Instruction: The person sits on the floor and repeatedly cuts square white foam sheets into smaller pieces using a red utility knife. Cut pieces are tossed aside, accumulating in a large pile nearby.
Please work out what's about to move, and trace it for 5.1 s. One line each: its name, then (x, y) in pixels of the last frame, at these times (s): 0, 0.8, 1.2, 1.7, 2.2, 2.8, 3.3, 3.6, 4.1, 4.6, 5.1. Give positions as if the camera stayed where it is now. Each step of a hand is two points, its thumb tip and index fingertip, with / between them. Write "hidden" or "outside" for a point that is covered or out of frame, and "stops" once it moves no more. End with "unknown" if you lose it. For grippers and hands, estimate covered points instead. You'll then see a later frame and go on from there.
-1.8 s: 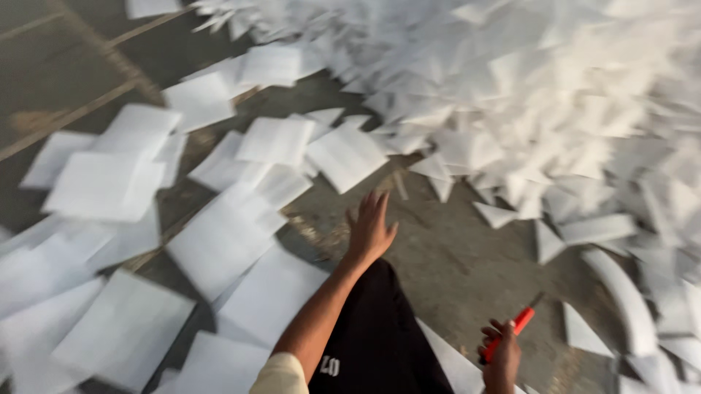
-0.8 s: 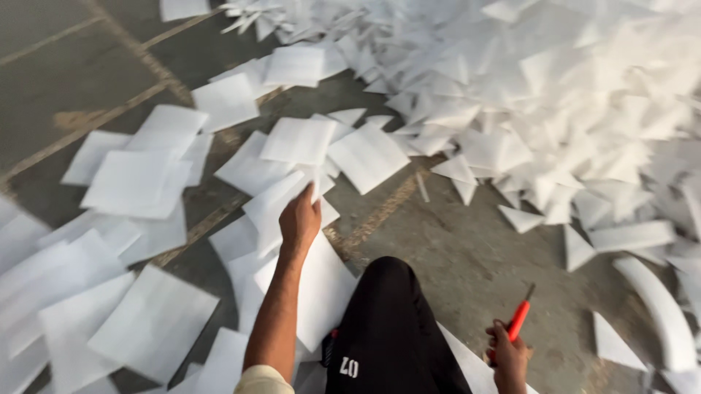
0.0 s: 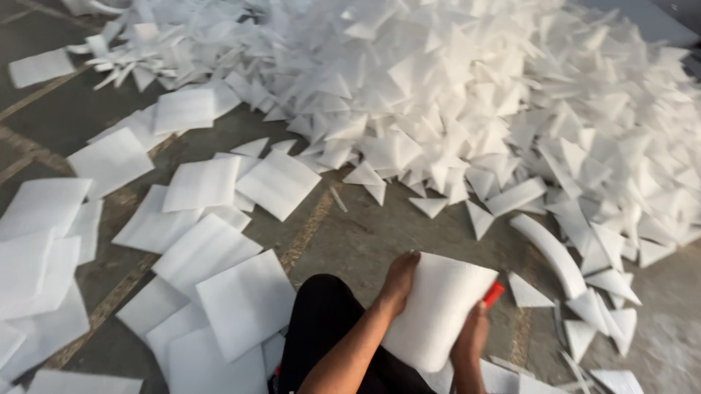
red utility knife: (493, 294) (407, 293) (381, 246) (378, 240) (398, 344) (386, 260) (382, 239) (394, 318) (390, 285) (387, 246) (398, 339)
square white foam sheet: (440, 310) (369, 263) (365, 255) (366, 258) (371, 264) (370, 255) (371, 255) (371, 254) (376, 256) (375, 251) (379, 256)
left hand: (411, 254)/(410, 251) (368, 291)/(369, 253) (371, 295)/(369, 249) (374, 300)/(370, 252) (378, 297)/(373, 263) (375, 295)/(372, 254) (375, 296)/(372, 256) (376, 295)/(373, 255) (380, 296)/(374, 259) (379, 294)/(373, 254) (381, 287)/(374, 261)
right hand: (484, 302)/(470, 301) (402, 310)/(415, 290) (382, 268)/(385, 244) (382, 259)/(382, 240) (405, 369)/(406, 340) (388, 281)/(393, 260) (385, 256)/(387, 239) (400, 339)/(399, 316) (394, 307)/(399, 285) (388, 263)/(391, 244) (403, 363)/(404, 332)

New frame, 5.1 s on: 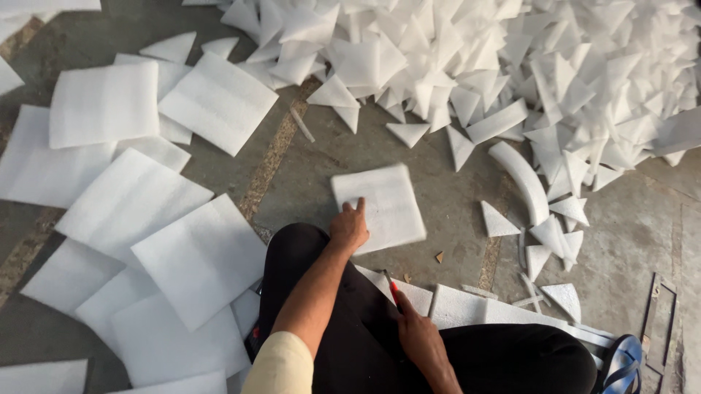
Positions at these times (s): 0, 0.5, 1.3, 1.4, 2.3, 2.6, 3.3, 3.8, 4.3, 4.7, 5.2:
red utility knife: (394, 291) (389, 246) (377, 205) (383, 237) (426, 233) (412, 243) (414, 251) (417, 254) (415, 250) (432, 242) (438, 237)
square white foam sheet: (379, 209) (381, 214) (373, 201) (374, 201) (410, 250) (407, 242) (414, 265) (429, 290) (442, 296) (435, 268) (478, 303)
left hand: (368, 232)/(359, 204) (367, 237)/(363, 201) (365, 231)/(361, 195) (364, 230)/(361, 193) (386, 227)/(374, 211) (396, 232)/(389, 217) (382, 228)/(379, 212) (389, 246)/(391, 237) (397, 279)/(398, 258) (388, 240)/(378, 224) (429, 294)/(427, 247)
right hand: (402, 315)/(401, 284) (392, 269)/(396, 244) (382, 227)/(383, 207) (387, 260)/(388, 236) (418, 240)/(414, 242) (404, 246)/(398, 242) (395, 264)/(399, 255) (397, 274)/(408, 252) (397, 276)/(415, 248) (416, 259)/(428, 249) (444, 247)/(434, 245)

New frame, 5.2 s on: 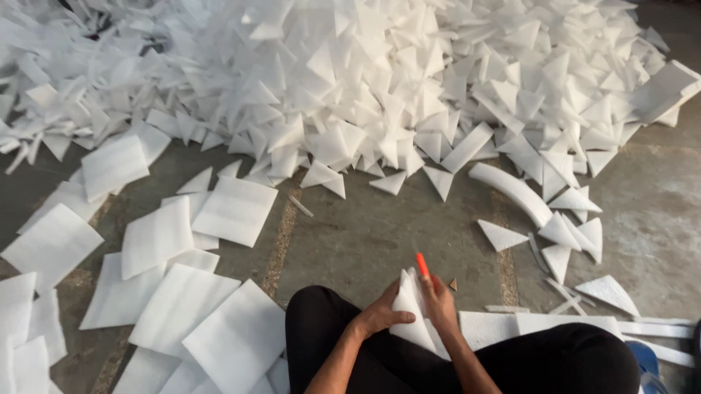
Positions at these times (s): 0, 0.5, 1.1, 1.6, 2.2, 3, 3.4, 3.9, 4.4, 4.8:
red utility knife: (423, 267) (451, 254) (420, 251) (414, 257) (420, 263) (346, 222) (357, 242) (394, 307) (363, 233) (358, 223)
square white foam sheet: (414, 312) outside hidden hidden hidden hidden hidden hidden hidden hidden
square white foam sheet: (238, 337) (238, 337) (229, 328) (217, 319) (353, 250) (361, 251) (360, 251) (370, 249) stops
left hand: (414, 323)/(410, 279) (316, 67)/(287, 14) (272, 351)/(229, 320) (254, 312)/(252, 297) (355, 276)/(357, 247) (357, 283)/(345, 242) (358, 281)/(346, 242) (366, 271)/(359, 261) (367, 283)/(349, 243) (368, 282)/(349, 243)
right hand: (429, 275)/(424, 276) (448, 262)/(436, 267) (416, 262)/(407, 267) (404, 271)/(404, 269) (416, 281)/(423, 262) (353, 241)/(349, 219) (367, 260)/(361, 240) (405, 330)/(399, 300) (369, 252)/(368, 231) (364, 238)/(361, 219)

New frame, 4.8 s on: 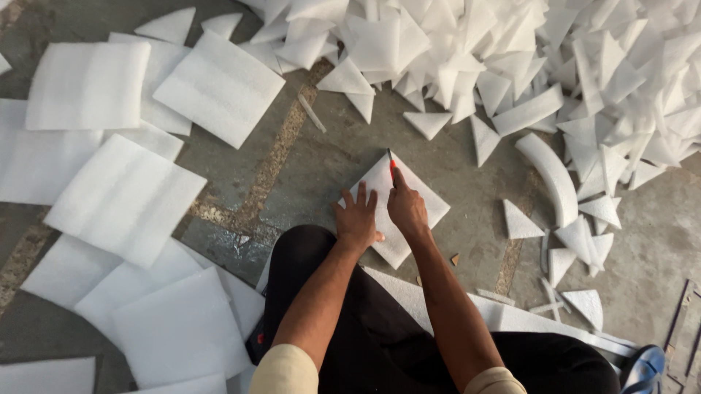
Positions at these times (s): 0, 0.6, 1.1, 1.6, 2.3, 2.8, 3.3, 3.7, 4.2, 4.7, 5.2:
red utility knife: (393, 170) (404, 296) (401, 194) (403, 230) (410, 277) (402, 191) (407, 262) (420, 282) (447, 260) (447, 238) (456, 234)
square white foam sheet: (393, 209) (396, 208) (397, 209) (397, 209) (398, 210) (396, 209) (397, 207) (404, 222) (422, 223) (410, 226) (405, 231)
left hand: (382, 240)/(373, 189) (382, 235)/(371, 197) (381, 236)/(377, 192) (383, 234)/(378, 190) (382, 241)/(385, 204) (386, 245)/(384, 195) (385, 242)/(384, 193) (383, 243)/(393, 215) (403, 248)/(408, 220) (394, 232)/(381, 203) (388, 216)/(374, 201)
right hand: (394, 191)/(397, 165) (408, 323)/(413, 291) (401, 220)/(408, 195) (406, 257)/(408, 230) (411, 305)/(419, 274) (400, 215)/(408, 190) (409, 288)/(412, 260) (417, 309)/(428, 292) (447, 281)/(452, 273) (445, 255)/(448, 244) (442, 246)/(445, 241)

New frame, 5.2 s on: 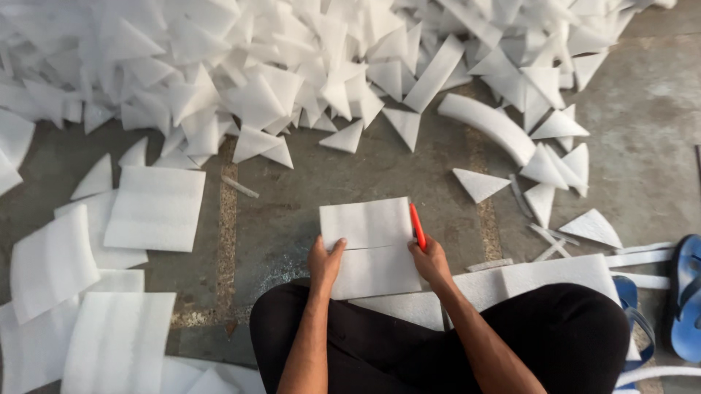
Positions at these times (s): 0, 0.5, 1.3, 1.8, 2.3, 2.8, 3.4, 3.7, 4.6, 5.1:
red utility knife: (417, 227) (397, 239) (386, 246) (397, 226) (389, 231) (441, 203) (386, 241) (379, 247) (370, 245) (380, 255)
square white foam sheet: (369, 247) (359, 254) (380, 278) (365, 257) (400, 277) outside hidden hidden hidden hidden
square white foam sheet: (156, 209) (156, 209) (156, 209) (156, 209) (156, 209) (156, 209) (156, 209) (156, 209) (231, 216) (254, 214)
square white foam sheet: (53, 263) (53, 263) (53, 263) (53, 263) (53, 263) (53, 263) (53, 263) outside (150, 286) (201, 281)
square white foam sheet: (36, 335) (36, 335) (36, 335) (36, 335) (36, 335) (36, 335) (36, 335) (36, 335) (97, 331) (119, 327)
square white foam sheet: (99, 228) (99, 228) (99, 228) (99, 228) (99, 228) (99, 228) (99, 228) (99, 228) (236, 279) (248, 245)
left hand: (344, 242)/(330, 234) (359, 248)/(357, 235) (376, 265)/(373, 256) (344, 252)/(329, 246) (404, 300)/(393, 250) outside (174, 268)/(132, 259) (97, 265)/(33, 262) (180, 321)/(170, 301) (264, 254)/(237, 221)
right hand: (410, 244)/(412, 237) (382, 258)/(380, 246) (374, 272)/(380, 239) (387, 253)/(400, 239) (402, 236)/(399, 240) (443, 215)/(423, 222) (381, 249)/(388, 236) (374, 245)/(379, 229) (382, 256)/(376, 236) (390, 269)/(390, 247)

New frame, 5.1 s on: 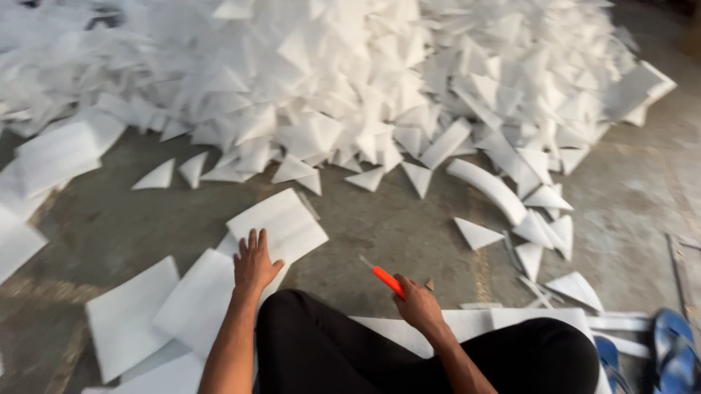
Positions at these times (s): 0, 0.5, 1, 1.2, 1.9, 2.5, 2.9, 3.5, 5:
red utility knife: (388, 280) (424, 261) (435, 258) (461, 253) (487, 257) (396, 276) (365, 255) (335, 216) (344, 218)
square white foam sheet: (278, 228) (303, 190) (323, 209) (401, 213) (392, 211) (365, 260) (364, 246) (368, 253) (372, 254)
square white foam sheet: (266, 262) (275, 236) stops
left hand: (281, 265)/(262, 231) (275, 224)/(274, 206) (320, 235)/(323, 222) (363, 237)/(367, 220) (360, 230)/(359, 214) (345, 296)/(335, 255) (347, 274)/(332, 238) (347, 276)/(335, 238) (355, 279)/(339, 238)
right hand: (396, 294)/(397, 274) (418, 273)/(425, 257) (426, 267)/(430, 252) (445, 262)/(450, 249) (469, 261)/(475, 248) (399, 294)/(404, 273) (372, 278)/(371, 249) (342, 234)/(338, 212) (351, 236)/(348, 215)

